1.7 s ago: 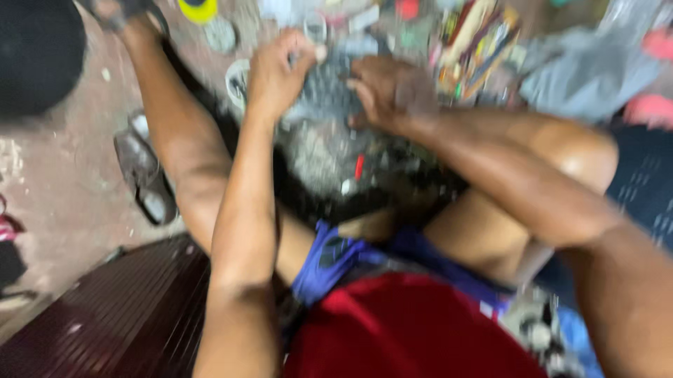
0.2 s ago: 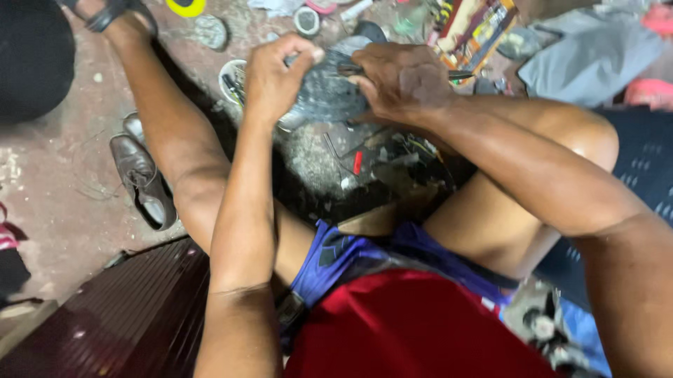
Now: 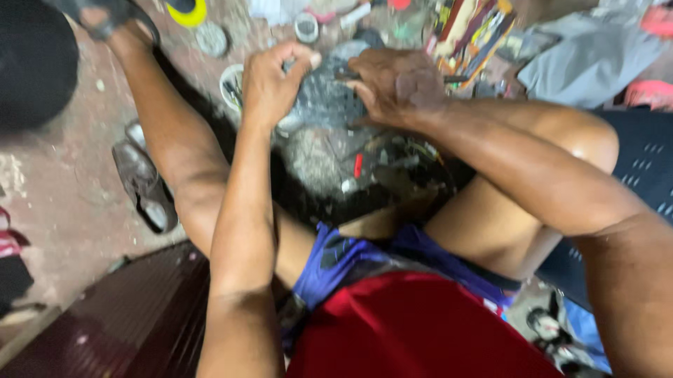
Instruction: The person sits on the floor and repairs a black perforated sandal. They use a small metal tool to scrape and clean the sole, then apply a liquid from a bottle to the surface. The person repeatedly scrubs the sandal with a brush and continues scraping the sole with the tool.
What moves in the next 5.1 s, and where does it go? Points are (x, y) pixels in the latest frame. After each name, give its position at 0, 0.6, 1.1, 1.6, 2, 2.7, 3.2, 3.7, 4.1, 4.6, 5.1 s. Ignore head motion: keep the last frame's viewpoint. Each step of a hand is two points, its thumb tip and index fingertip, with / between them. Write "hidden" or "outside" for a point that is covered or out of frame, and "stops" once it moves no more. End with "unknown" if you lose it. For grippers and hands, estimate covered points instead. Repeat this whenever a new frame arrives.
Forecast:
black perforated sandal: (330, 88) (336, 98) (334, 96) (333, 96) (328, 99) (332, 103) (332, 101) (331, 99) (333, 90) stops
metal scissors: (393, 80) (403, 76) (399, 78) (394, 84) (393, 107) (393, 82) (395, 86) (399, 81) (402, 77) (399, 78) (396, 79)
left hand: (316, 66)/(312, 67) (321, 71)/(317, 70) (323, 71)/(319, 70) (321, 69)/(318, 68) (318, 68)/(315, 67) (328, 70)/(317, 71) (327, 65)/(320, 65) (326, 62)/(322, 62) stops
right hand: (350, 98)/(354, 72) (356, 90)/(359, 66) (356, 97)/(357, 76) (360, 97)/(358, 74) (352, 110)/(356, 89) (344, 97)/(356, 70) (340, 95)/(350, 73) (341, 94)/(354, 77) (347, 92)/(358, 70) (343, 95)/(357, 77) (343, 98)/(350, 74)

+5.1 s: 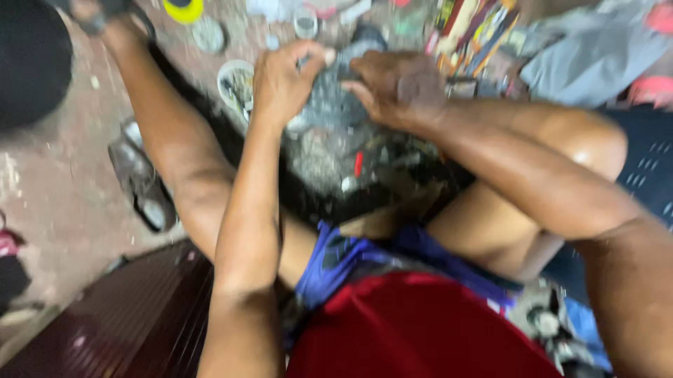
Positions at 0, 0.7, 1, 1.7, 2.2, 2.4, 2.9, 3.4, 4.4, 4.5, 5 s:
black perforated sandal: (333, 88) (334, 81) (334, 76) (329, 96) (332, 87) (327, 91) (329, 93) (326, 95) (314, 69) (315, 83) (317, 75)
metal scissors: (404, 77) (405, 79) (406, 80) (393, 80) (392, 94) (386, 95) (385, 107) (385, 83) (389, 67) (382, 84) (384, 86)
left hand: (331, 55)/(325, 54) (330, 56)/(324, 58) (328, 49)/(323, 50) (331, 57)/(322, 63) (335, 59)/(328, 56) (333, 57)/(326, 55) (328, 56)/(320, 62) (326, 55)/(319, 73) (312, 41)/(300, 46) (318, 44)/(300, 45) (321, 42)/(302, 45)
right hand: (348, 96)/(356, 71) (350, 103)/(361, 85) (347, 98)/(362, 80) (340, 99)/(355, 79) (337, 102)/(345, 82) (339, 102)/(346, 83) (335, 113)/(344, 91) (328, 98)/(339, 74) (336, 96)/(345, 71) (334, 99)/(340, 73) (327, 101)/(336, 73)

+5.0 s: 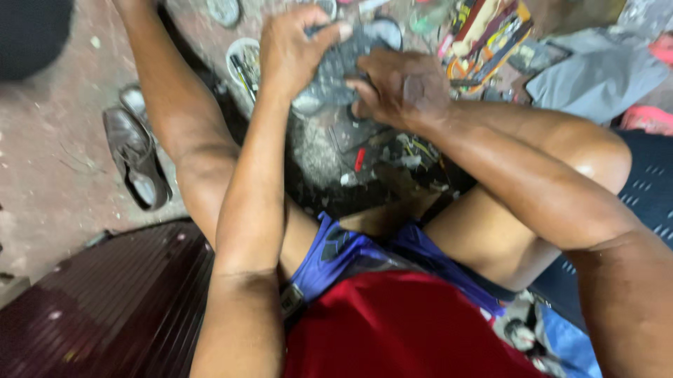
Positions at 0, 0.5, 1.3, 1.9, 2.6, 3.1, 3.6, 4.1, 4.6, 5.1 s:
black perforated sandal: (336, 65) (335, 67) (341, 61) (346, 66) (344, 76) (344, 70) (342, 73) (340, 75) (347, 67) (345, 80)
metal scissors: (406, 82) (405, 87) (413, 77) (415, 78) (410, 94) (414, 88) (413, 77) (413, 81) (420, 88) (420, 64)
left hand: (345, 31)/(325, 33) (342, 30)/(325, 26) (348, 30)/(327, 28) (351, 36)/(332, 38) (349, 37)/(328, 35) (350, 42)/(331, 39) (352, 39)/(334, 36) (353, 38)/(336, 34) (349, 34)/(335, 32) (352, 38)/(339, 37)
right hand: (347, 92)/(359, 64) (348, 92)/(366, 76) (354, 90)/(363, 72) (350, 91)/(362, 71) (353, 99)/(366, 70) (364, 89)/(371, 67) (356, 93)/(371, 72) (355, 94)/(370, 61) (360, 95)/(378, 75) (360, 83)/(367, 58)

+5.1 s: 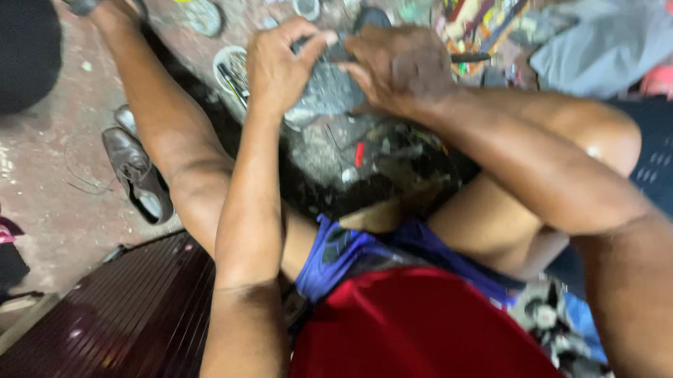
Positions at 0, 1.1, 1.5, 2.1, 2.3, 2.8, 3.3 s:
black perforated sandal: (330, 78) (333, 64) (328, 76) (324, 76) (323, 74) (331, 92) (331, 68)
metal scissors: (405, 57) (408, 67) (409, 50) (379, 53) (371, 61) (400, 61) (387, 44)
left hand: (333, 35)/(321, 34) (331, 30)/(317, 32) (328, 41)/(317, 45) (318, 39)/(302, 40) (313, 37)/(295, 36) (310, 92)/(295, 39) (326, 60)/(313, 47)
right hand: (345, 81)/(350, 55) (355, 77)/(362, 52) (347, 64)/(363, 37) (345, 68)/(361, 50) (344, 84)/(359, 59) (359, 58)/(370, 53) (360, 56)/(372, 29)

